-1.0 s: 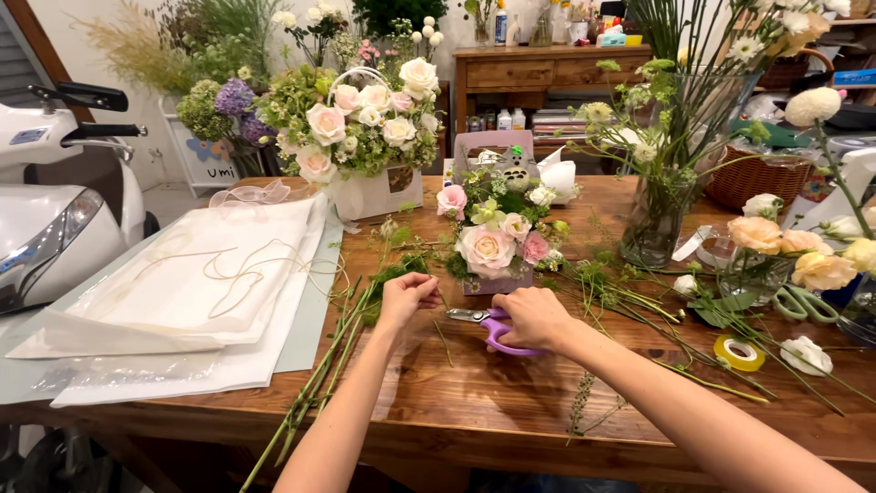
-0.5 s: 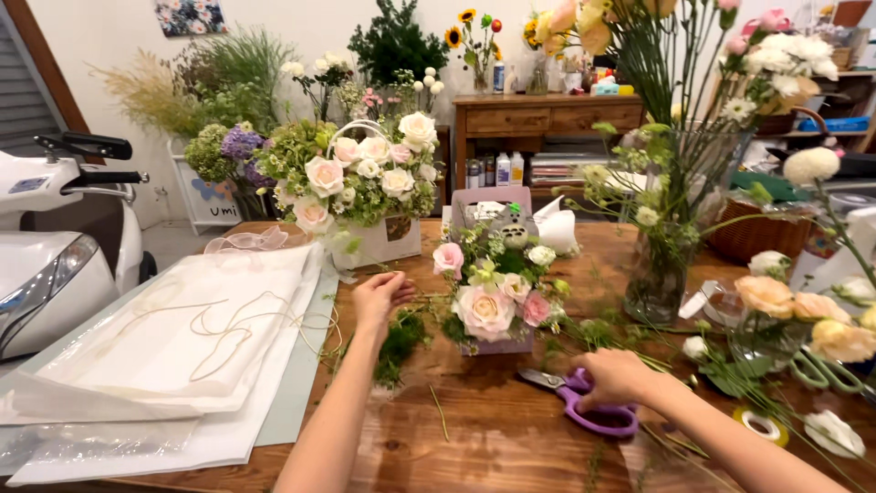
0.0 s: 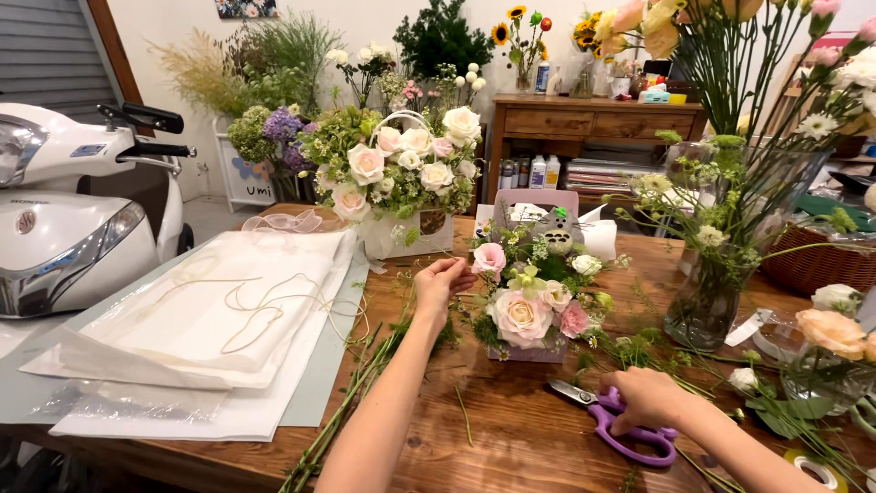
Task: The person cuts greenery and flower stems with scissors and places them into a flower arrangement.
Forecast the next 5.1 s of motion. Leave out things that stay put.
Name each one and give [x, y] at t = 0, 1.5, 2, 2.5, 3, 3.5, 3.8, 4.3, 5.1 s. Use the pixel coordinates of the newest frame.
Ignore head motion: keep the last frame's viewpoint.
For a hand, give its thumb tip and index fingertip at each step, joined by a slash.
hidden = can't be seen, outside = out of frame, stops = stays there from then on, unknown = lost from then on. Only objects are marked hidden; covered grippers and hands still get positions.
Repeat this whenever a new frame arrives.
green flower sprig with buds: [418, 249] [446, 250] [462, 267] [471, 268] [476, 275] [473, 277] [473, 282] [469, 284] [465, 284]
left hand: [465, 262]/[467, 263] [474, 265]/[473, 261] [482, 278]/[482, 265] [483, 280]/[483, 285] [478, 296]/[475, 293] [492, 288]/[477, 296] [493, 292]/[477, 302] [490, 291]/[484, 288] [480, 283]/[482, 287]
right hand: [614, 435]/[607, 396] [614, 435]/[607, 395] [614, 436]/[606, 395] [613, 435]/[606, 395] [614, 435]/[606, 395] [614, 435]/[607, 395] [615, 435]/[607, 395] [613, 434]/[606, 395] [487, 292]/[496, 272]

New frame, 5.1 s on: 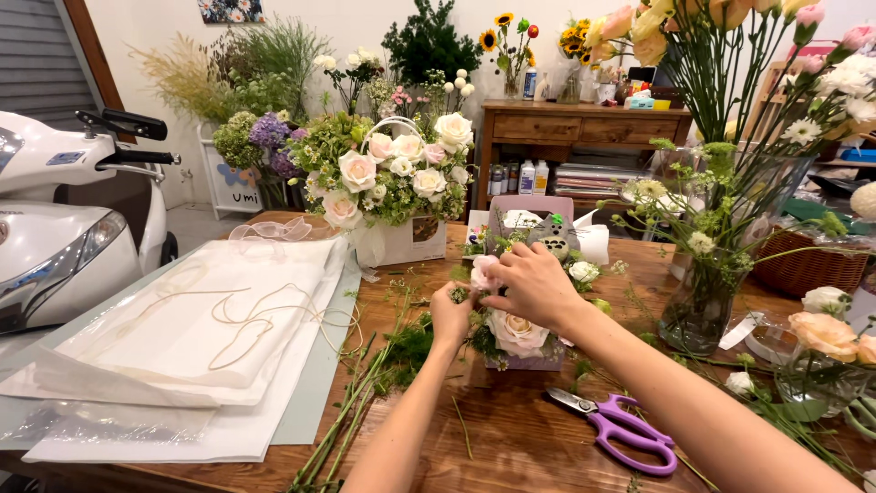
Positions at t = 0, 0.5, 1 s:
right hand: [484, 301]/[492, 280] [500, 294]/[509, 280] [506, 289]/[510, 280]

